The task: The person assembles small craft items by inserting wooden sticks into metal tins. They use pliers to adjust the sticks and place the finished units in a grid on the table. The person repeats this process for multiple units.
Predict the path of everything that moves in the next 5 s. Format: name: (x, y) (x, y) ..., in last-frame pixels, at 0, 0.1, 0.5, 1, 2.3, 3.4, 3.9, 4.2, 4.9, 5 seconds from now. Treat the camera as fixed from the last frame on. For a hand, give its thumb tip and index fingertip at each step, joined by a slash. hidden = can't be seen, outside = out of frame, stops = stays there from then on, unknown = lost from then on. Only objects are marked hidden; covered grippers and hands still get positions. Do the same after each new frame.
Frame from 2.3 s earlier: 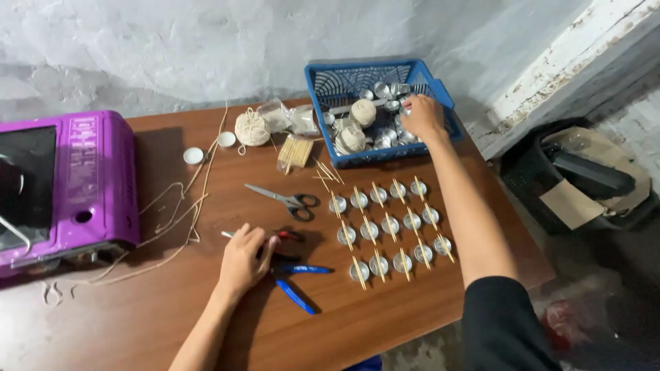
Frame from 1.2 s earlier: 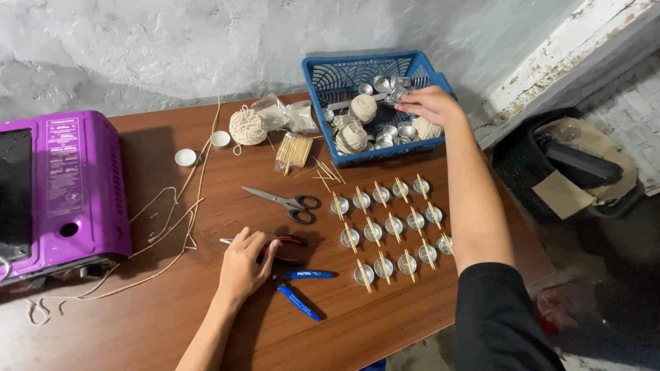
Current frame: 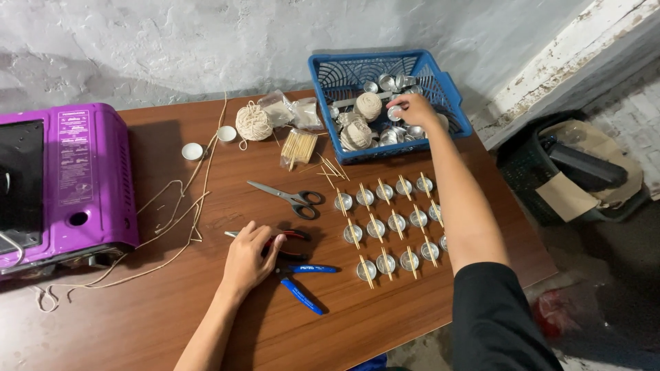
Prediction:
small round metal tin: (395, 112) (398, 108) (386, 111) (252, 286) (244, 293) stops
blue-handled cutters: (298, 279) (298, 279) (298, 279) (298, 279) (298, 279) (298, 279) (298, 279) (294, 280) (280, 262) (276, 260)
left hand: (282, 236)/(271, 245) (281, 235)/(270, 246) (273, 231)/(262, 242) (196, 259)/(187, 242) (241, 242)/(236, 229) (226, 233)/(223, 228) (217, 229)/(214, 225) (218, 230)/(215, 227) (229, 235)/(224, 231) (229, 235)/(225, 230)
right hand: (394, 113)/(387, 103) (398, 106)/(390, 97) (388, 111)/(384, 97) (260, 294)/(249, 292) (238, 241)/(244, 223) (253, 234)/(256, 209) (298, 309)/(304, 271) (302, 306)/(311, 274) (275, 273)/(282, 260) (270, 271)/(279, 259)

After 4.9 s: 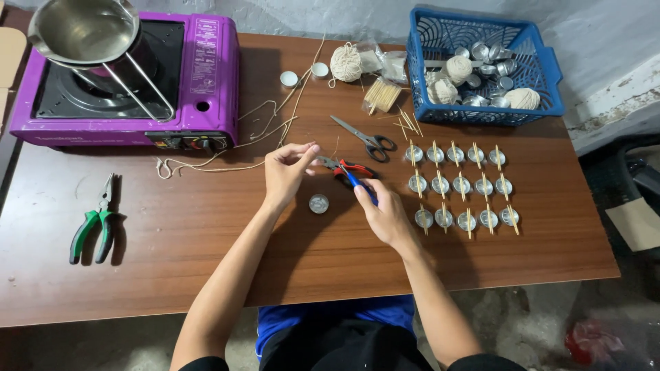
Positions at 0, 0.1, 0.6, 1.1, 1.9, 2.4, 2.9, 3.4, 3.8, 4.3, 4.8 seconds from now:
blue-handled cutters: (357, 183) (353, 180) (347, 179) (342, 180) (338, 190) (346, 195) (350, 208) (352, 209) stops
left hand: (320, 148)/(316, 145) (320, 148)/(315, 144) (320, 149)/(315, 145) (322, 149)/(316, 145) (326, 158)/(322, 148) (308, 150)/(304, 141) (324, 172)/(320, 165) (343, 192)/(340, 180) (340, 185)/(337, 181) (300, 154)/(299, 148) (304, 149)/(300, 141)
right hand: (355, 188)/(356, 184) (352, 184)/(354, 182) (349, 184)/(349, 186) (349, 187)/(348, 190) (348, 195)/(347, 208) (348, 204)/(354, 198) (347, 216)/(360, 202) (346, 216)/(360, 199) (346, 218)/(361, 200) (348, 221)/(363, 197) (370, 165)/(370, 159)

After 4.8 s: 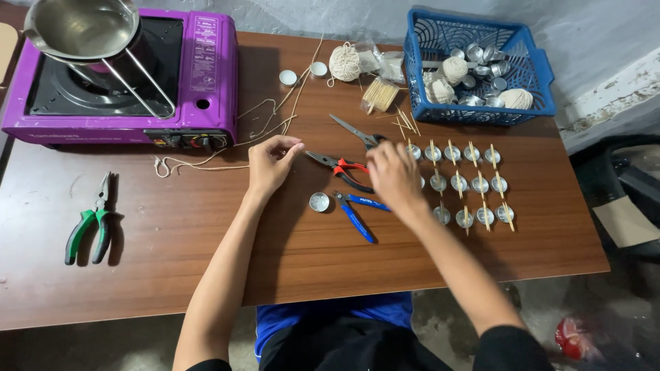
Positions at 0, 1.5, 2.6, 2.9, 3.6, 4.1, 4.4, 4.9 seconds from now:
pair of wooden sticks: hidden hidden (343, 128) (334, 153) (335, 153) (327, 166) stops
left hand: (304, 147)/(300, 140) (305, 148)/(303, 142) (318, 151)/(316, 139) (328, 159)/(329, 153) (330, 162)/(330, 158) (329, 155)/(330, 148) stops
right hand: (369, 164)/(370, 158) (375, 104)/(375, 105) (350, 121)/(348, 117) (337, 147)/(335, 141) (331, 156)/(338, 146) (323, 168)/(330, 153) (327, 164)/(333, 151) (324, 166)/(331, 158)

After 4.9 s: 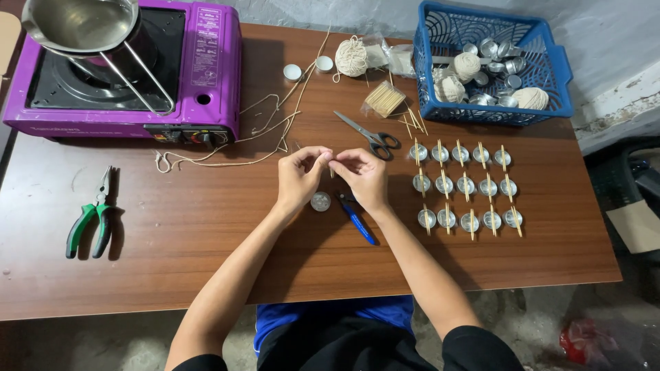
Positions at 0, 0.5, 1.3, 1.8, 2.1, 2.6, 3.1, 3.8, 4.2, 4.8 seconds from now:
left hand: (331, 154)/(332, 150) (332, 153)/(329, 141) (335, 158)/(338, 156) (336, 157)/(338, 155) (336, 155)/(338, 152) (339, 154)/(339, 150) (339, 155)/(339, 152) (334, 157)/(334, 157) (335, 160)/(335, 159) (328, 156)/(322, 163)
right hand: (328, 165)/(335, 157) (336, 160)/(336, 155) (340, 159)/(337, 152) (339, 157)/(338, 149) (338, 157)/(335, 152) (342, 155)/(334, 155) (341, 157)/(334, 159) (340, 157)/(336, 152) stops

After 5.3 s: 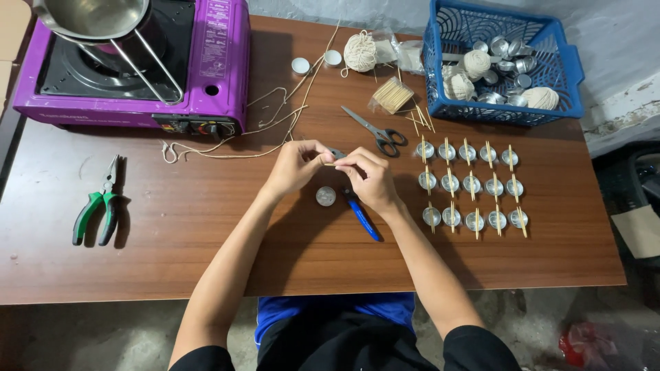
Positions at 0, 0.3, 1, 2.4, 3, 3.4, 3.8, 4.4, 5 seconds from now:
pair of wooden sticks: (333, 164) (339, 157) (340, 155) (343, 156) (343, 166) (341, 166) (345, 158) (341, 157) (346, 153)
left hand: (336, 156)/(334, 156) (338, 153)/(338, 154) (342, 157)/(341, 154) (341, 161)/(341, 158) (337, 164)/(340, 158) (338, 156)/(338, 152) (343, 160)/(341, 156) (340, 158)/(336, 155) (350, 157)/(346, 147)
right hand: (336, 164)/(335, 166) (343, 155)/(341, 155) (344, 155)/(343, 155) (351, 158)/(347, 145) (342, 168)/(342, 163) (343, 165)/(341, 164) (349, 157)/(346, 154) (344, 155)/(341, 154) (350, 151)/(348, 151)

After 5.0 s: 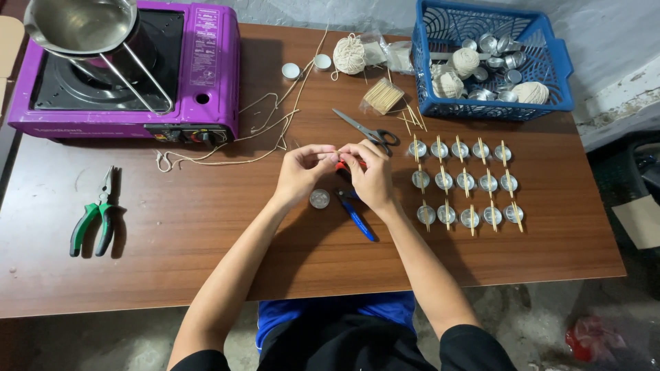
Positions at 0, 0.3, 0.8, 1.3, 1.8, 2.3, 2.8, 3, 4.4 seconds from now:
pair of wooden sticks: (337, 155) (337, 154) (334, 156) (336, 157) (333, 157) (330, 156) (325, 150) (308, 141) (317, 134)
left hand: (341, 158)/(338, 148) (340, 160)/(337, 146) (341, 163)/(337, 152) (336, 160)/(335, 156) (331, 158)/(330, 151) (331, 157)/(327, 138) (321, 141)/(323, 141) (306, 136)/(309, 131) (314, 140)/(305, 127)
right hand: (341, 152)/(339, 152) (340, 153)/(338, 151) (337, 156)/(334, 153) (336, 157)/(336, 150) (335, 160)/(334, 146) (332, 160)/(336, 143) (333, 157)/(342, 145) (344, 177)/(353, 170) (351, 168)/(352, 165)

